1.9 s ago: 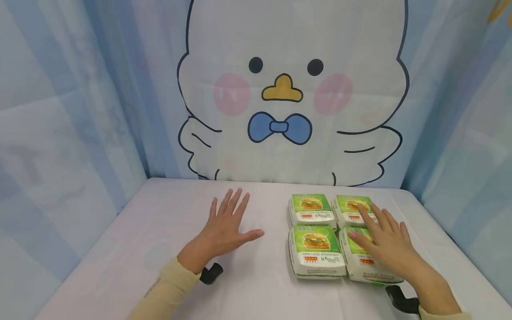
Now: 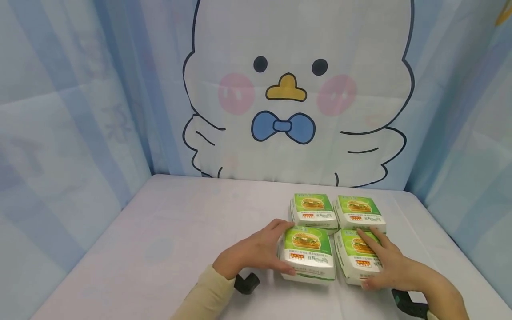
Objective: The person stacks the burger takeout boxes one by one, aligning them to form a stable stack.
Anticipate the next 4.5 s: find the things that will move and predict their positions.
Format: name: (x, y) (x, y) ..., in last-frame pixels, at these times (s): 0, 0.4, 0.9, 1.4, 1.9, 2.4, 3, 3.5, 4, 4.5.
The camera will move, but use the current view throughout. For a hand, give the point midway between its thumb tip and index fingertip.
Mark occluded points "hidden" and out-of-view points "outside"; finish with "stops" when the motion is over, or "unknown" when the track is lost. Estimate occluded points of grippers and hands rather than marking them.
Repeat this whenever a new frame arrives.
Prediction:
green and white burger box: (308, 252) (299, 239) (289, 237) (267, 230) (263, 238) (262, 241) stops
green and white burger box: (362, 256) (361, 256) (362, 255) (361, 253) (362, 252) (360, 249) (355, 242) (342, 232) (335, 231) (326, 227)
left hand: (297, 244) (289, 234) (280, 232) (258, 227) (255, 233) stops
right hand: (357, 251) (357, 252) (356, 251) (356, 250) (357, 249) (356, 246) (351, 238) (339, 228) (332, 227) (322, 225)

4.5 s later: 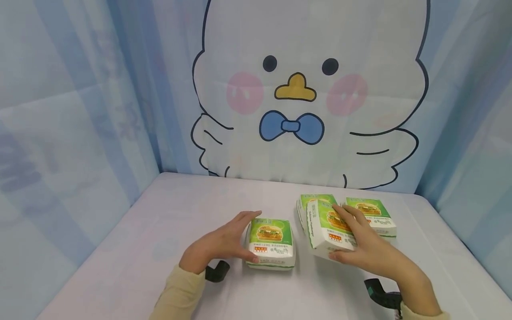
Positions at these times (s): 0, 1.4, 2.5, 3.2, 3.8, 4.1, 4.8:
green and white burger box: (270, 243) (266, 249) (269, 259) stops
green and white burger box: (334, 229) (292, 226) (274, 227) stops
left hand: (263, 234) (261, 234) (264, 234) (262, 231) (254, 225) (258, 221) (264, 218)
right hand: (330, 227) (289, 226) (280, 229) (279, 229) (279, 231) (289, 226) (332, 209)

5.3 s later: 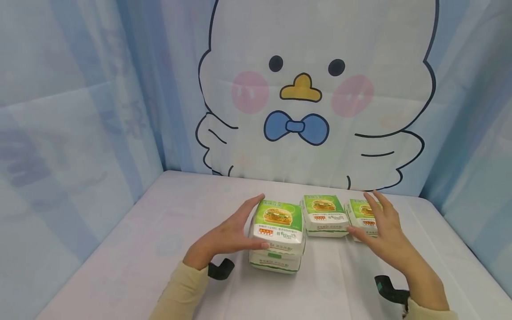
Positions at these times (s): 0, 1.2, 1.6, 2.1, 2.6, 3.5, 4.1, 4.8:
green and white burger box: (370, 220) (372, 220) (376, 226) (379, 229) (380, 231) (380, 236) (381, 230) (378, 221)
right hand: (356, 208) (360, 224) (365, 229) (370, 232) (375, 231) (376, 234) (379, 230) (376, 221)

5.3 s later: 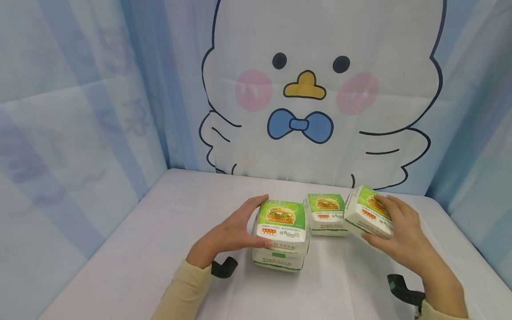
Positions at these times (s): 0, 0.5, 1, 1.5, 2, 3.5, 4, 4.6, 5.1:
green and white burger box: (281, 228) hidden hidden hidden (281, 231) (280, 240) stops
green and white burger box: (372, 212) (357, 209) (339, 203) (319, 201) (302, 198) (282, 202) stops
right hand: (369, 215) (354, 211) (336, 205) (318, 205) (301, 202) (283, 208) (296, 199) (331, 194) (331, 205)

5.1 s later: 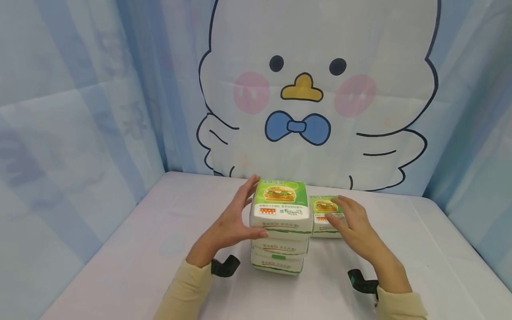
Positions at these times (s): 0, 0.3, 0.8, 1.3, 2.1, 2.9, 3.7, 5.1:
green and white burger box: (327, 216) (327, 216) (328, 217) (330, 220) (332, 229) (333, 231) (337, 221) (342, 193)
right hand: (329, 207) (324, 212) (324, 219) (325, 221) (329, 227) (330, 228) (333, 218) (344, 186)

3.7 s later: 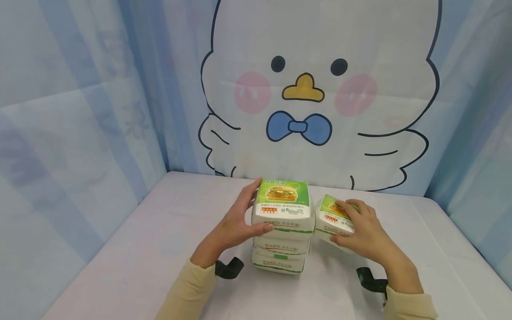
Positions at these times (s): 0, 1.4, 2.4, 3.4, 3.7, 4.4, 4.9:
green and white burger box: (282, 205) (282, 207) (283, 207) (283, 209) (283, 209) (283, 216) (283, 217)
green and white burger box: (338, 220) (347, 189) (336, 171) (307, 169) (299, 174) (288, 179) (290, 180)
right hand: (334, 218) (345, 186) (334, 170) (306, 170) (297, 175) (285, 179) (288, 179)

